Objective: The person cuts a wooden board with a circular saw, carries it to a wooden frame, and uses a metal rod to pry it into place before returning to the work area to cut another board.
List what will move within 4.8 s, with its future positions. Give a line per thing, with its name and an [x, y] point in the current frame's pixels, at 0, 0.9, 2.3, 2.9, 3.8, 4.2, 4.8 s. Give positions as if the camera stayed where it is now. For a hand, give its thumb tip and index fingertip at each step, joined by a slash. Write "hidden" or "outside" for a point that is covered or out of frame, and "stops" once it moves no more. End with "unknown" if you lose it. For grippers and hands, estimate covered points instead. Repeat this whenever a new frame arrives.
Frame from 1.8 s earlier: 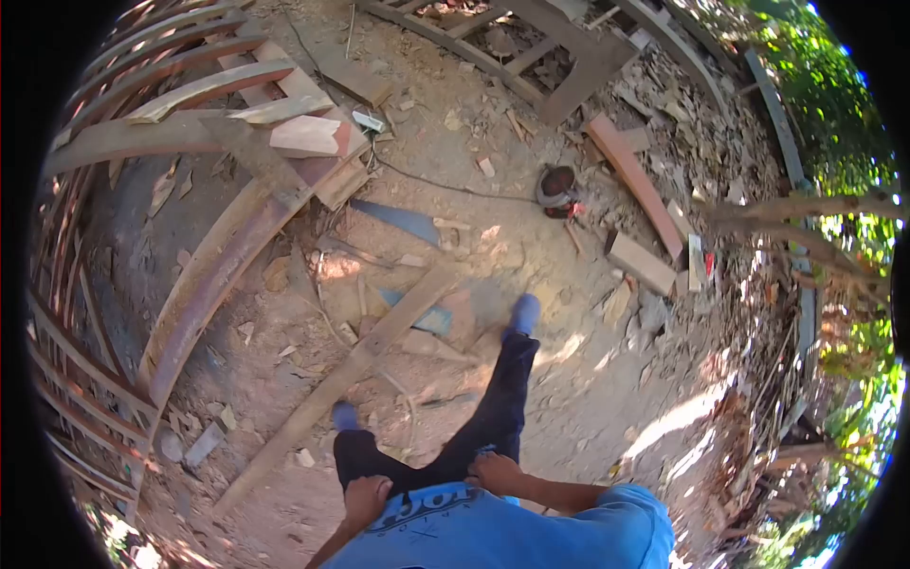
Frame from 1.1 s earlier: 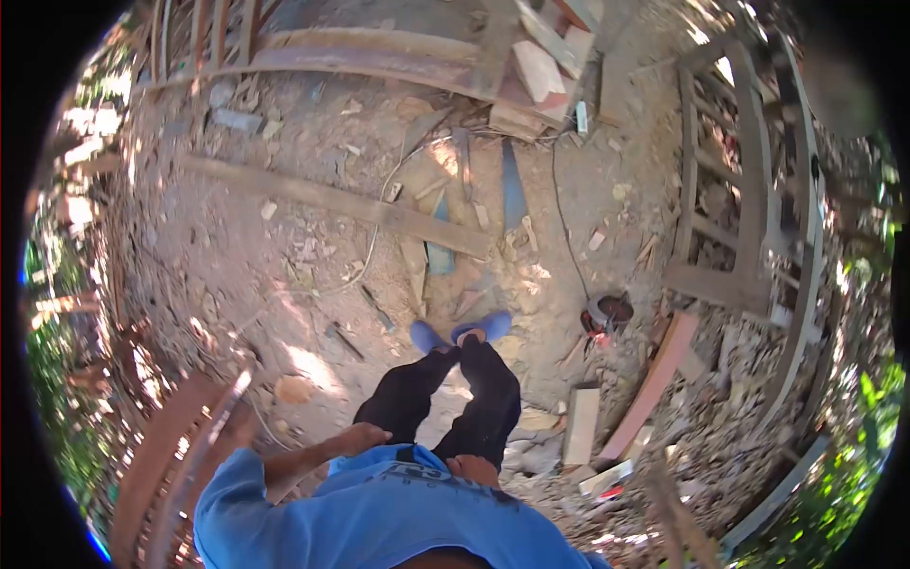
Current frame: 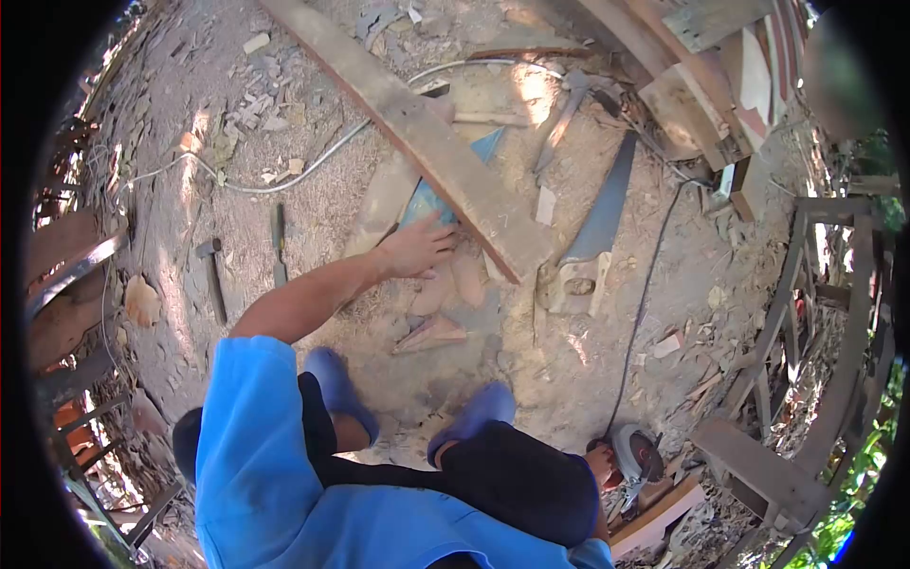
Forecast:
long tapered wooden board: [405, 121] [413, 132] [434, 158] [437, 161] [436, 154] [422, 137] [432, 157]
red circular saw: [631, 461] [632, 459] [516, 344] [508, 332] [502, 335] [504, 335] [507, 330]
left hand: [434, 277]/[448, 249] [509, 219]/[500, 218] [477, 229]/[463, 194] [483, 252]/[473, 193] stops
right hand: [589, 454]/[604, 445] [587, 456]/[595, 450] [527, 388]/[527, 371] [511, 374]/[514, 360] stops

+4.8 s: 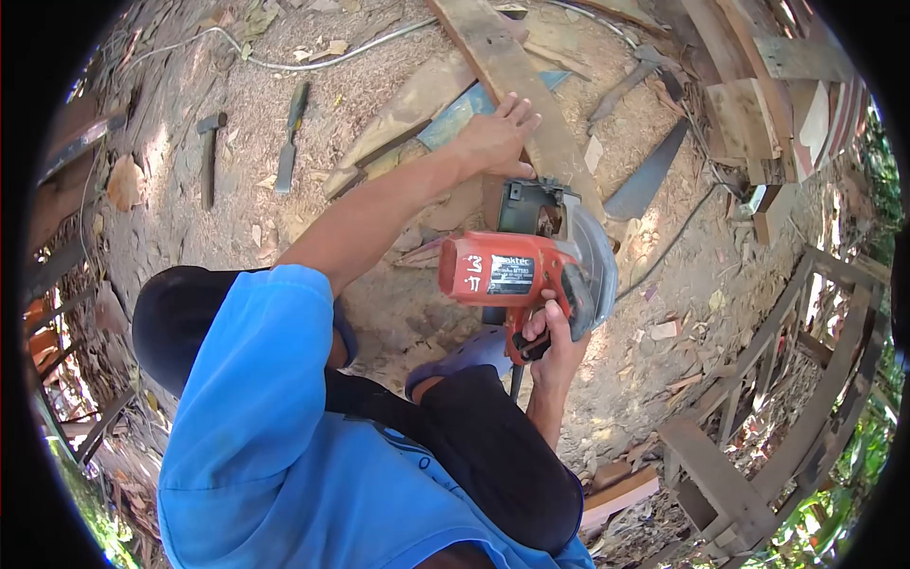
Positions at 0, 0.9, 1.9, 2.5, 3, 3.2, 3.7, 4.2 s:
long tapered wooden board: [500, 68] [535, 78] [544, 80] [502, 61] [506, 67] [509, 74] [506, 65] [507, 73]
red circular saw: [529, 267] [574, 286] [574, 279] [530, 264] stops
left hand: [527, 171]/[533, 114] [528, 171]/[544, 117] [530, 155]/[540, 114] [516, 113]/[503, 72] [509, 115]/[501, 71] stops

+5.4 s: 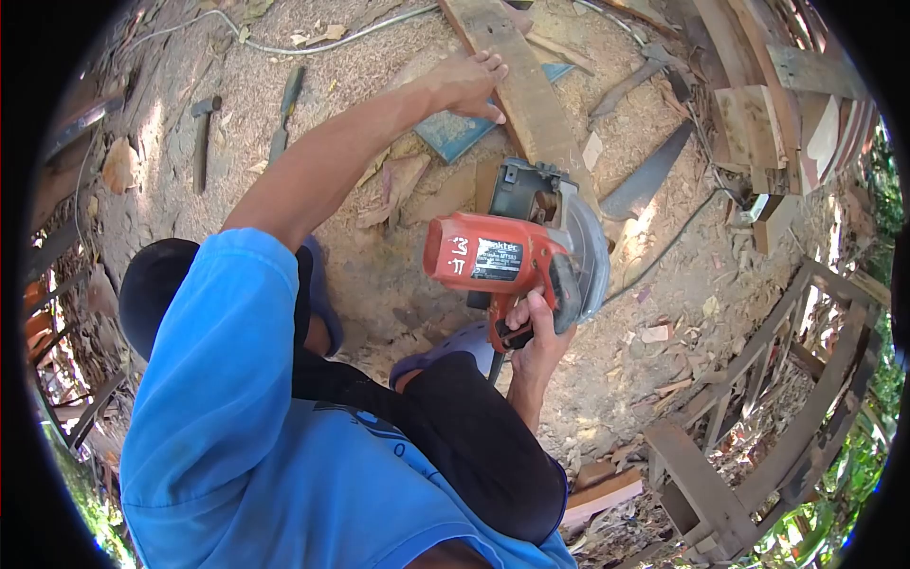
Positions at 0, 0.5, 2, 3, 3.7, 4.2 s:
long tapered wooden board: [505, 60] [500, 52] [495, 41] [490, 33] [489, 25] [494, 25]
red circular saw: [520, 253] [521, 242] [536, 199] [546, 164] [556, 132] [566, 110]
left hand: [496, 119]/[502, 64] [496, 119]/[500, 65] [484, 116]/[500, 69] [479, 115]/[501, 71] stops
right hand: [534, 295]/[534, 293] [535, 286]/[535, 284] [551, 244]/[552, 240] [567, 205]/[566, 205] [578, 170]/[577, 172] [589, 140]/[584, 137]

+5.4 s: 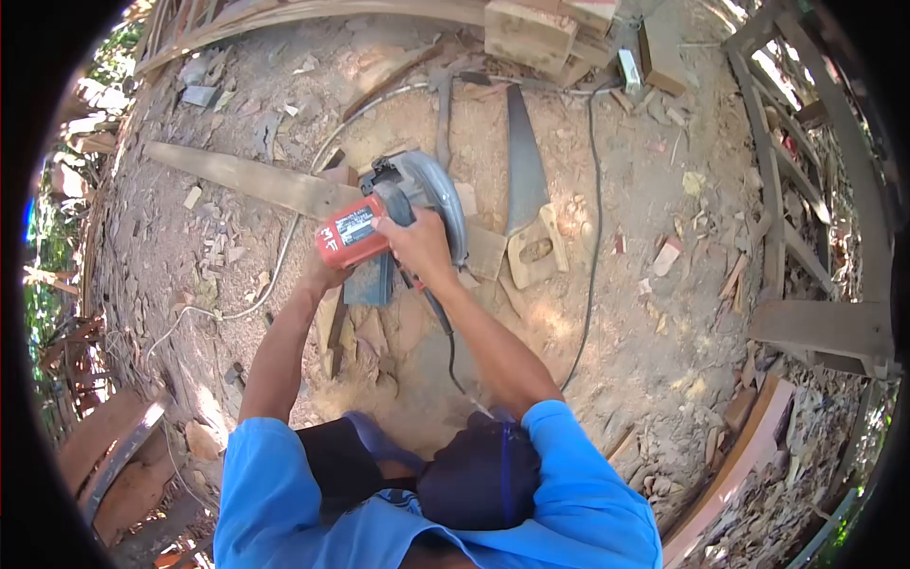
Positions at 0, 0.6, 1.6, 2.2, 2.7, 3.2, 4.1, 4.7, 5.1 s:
long tapered wooden board: [306, 195] [343, 207] [283, 203] [173, 185] hidden [95, 114] hidden hidden hidden
red circular saw: [395, 220] [668, 346] [655, 413] [655, 413] hidden hidden hidden hidden hidden
left hand: [357, 261]/[365, 238] [359, 253]/[352, 218] [343, 253]/[323, 235] [287, 446]/[297, 443] [100, 390]/[104, 379] [74, 225]/[78, 220] unknown
right hand: [378, 223]/[386, 225] [671, 335]/[679, 329] [430, 265]/[449, 220] [293, 250]/[278, 172] unknown

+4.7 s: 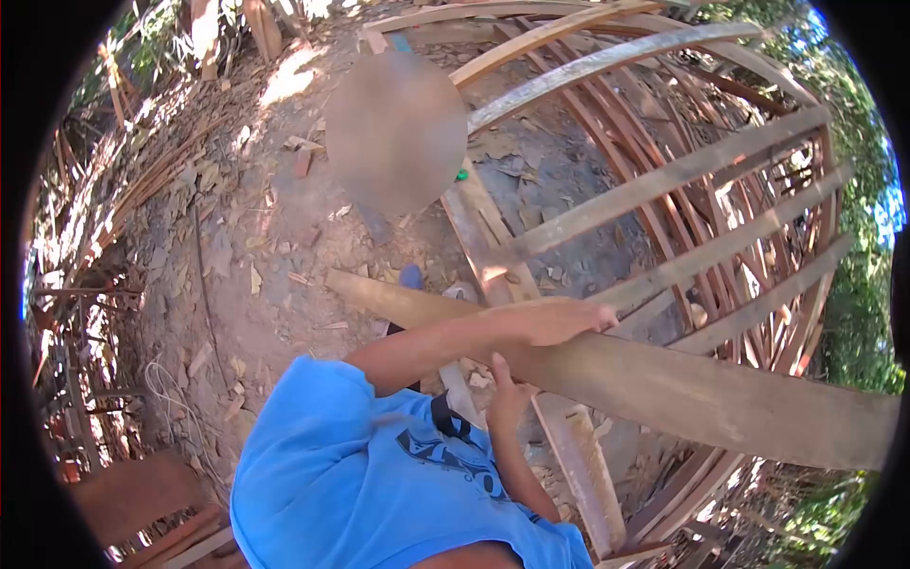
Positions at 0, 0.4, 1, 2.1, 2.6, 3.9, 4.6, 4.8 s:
long tapered wooden board: [597, 370] [573, 212] [615, 85] [674, 79] [676, 90] [595, 112] [595, 118] [593, 119]
left hand: [594, 314]/[590, 319] [447, 192]/[442, 221] [457, 104]/[458, 132] [544, 83]/[540, 96] [554, 98]/[552, 117] [571, 94]/[564, 113] stops
right hand: [496, 360]/[514, 350] [541, 196]/[562, 196] [579, 79]/[589, 86] [662, 75]/[660, 79] [675, 82]/[672, 87] [679, 87]/[673, 93] [671, 93]/[668, 100] [666, 93]/[664, 100]

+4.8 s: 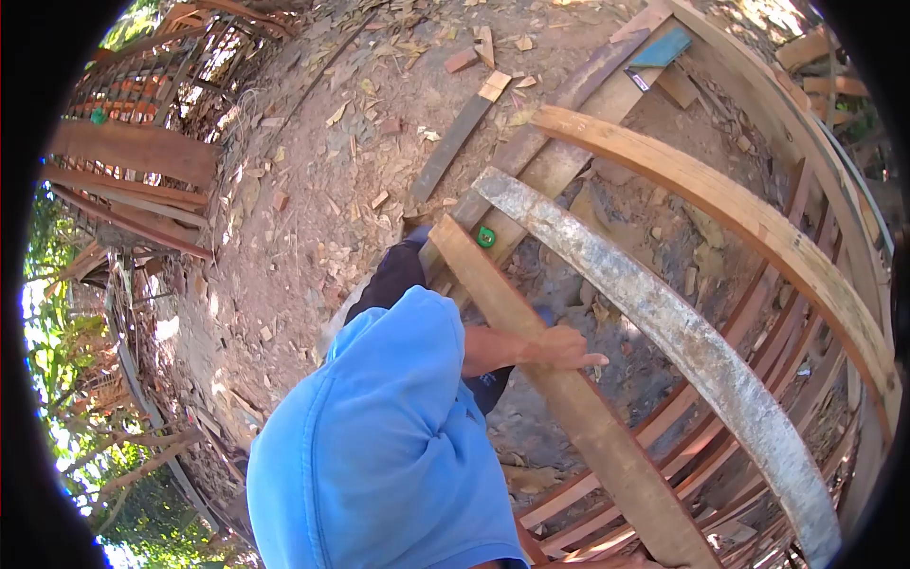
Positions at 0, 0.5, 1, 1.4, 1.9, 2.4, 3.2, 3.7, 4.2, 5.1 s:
long tapered wooden board: [583, 413] [581, 408] [587, 417] [586, 419] [528, 344] [480, 298] [476, 296] [461, 313] [454, 311] [451, 311]
left hand: [603, 363]/[566, 362] [604, 362]/[566, 361] [607, 366]/[570, 364] [602, 365]/[566, 363] [511, 304]/[513, 296] [444, 267]/[442, 247] [439, 237]/[448, 250] [425, 252]/[429, 257] stops
right hand: [686, 543]/[689, 529] [684, 527]/[686, 517] [675, 521]/[676, 514] [669, 511]/[671, 510] [613, 434]/[644, 451] [515, 353]/[549, 331] [455, 258]/[477, 259] [447, 282]/[469, 280] [442, 281]/[462, 280] [436, 275]/[455, 275]

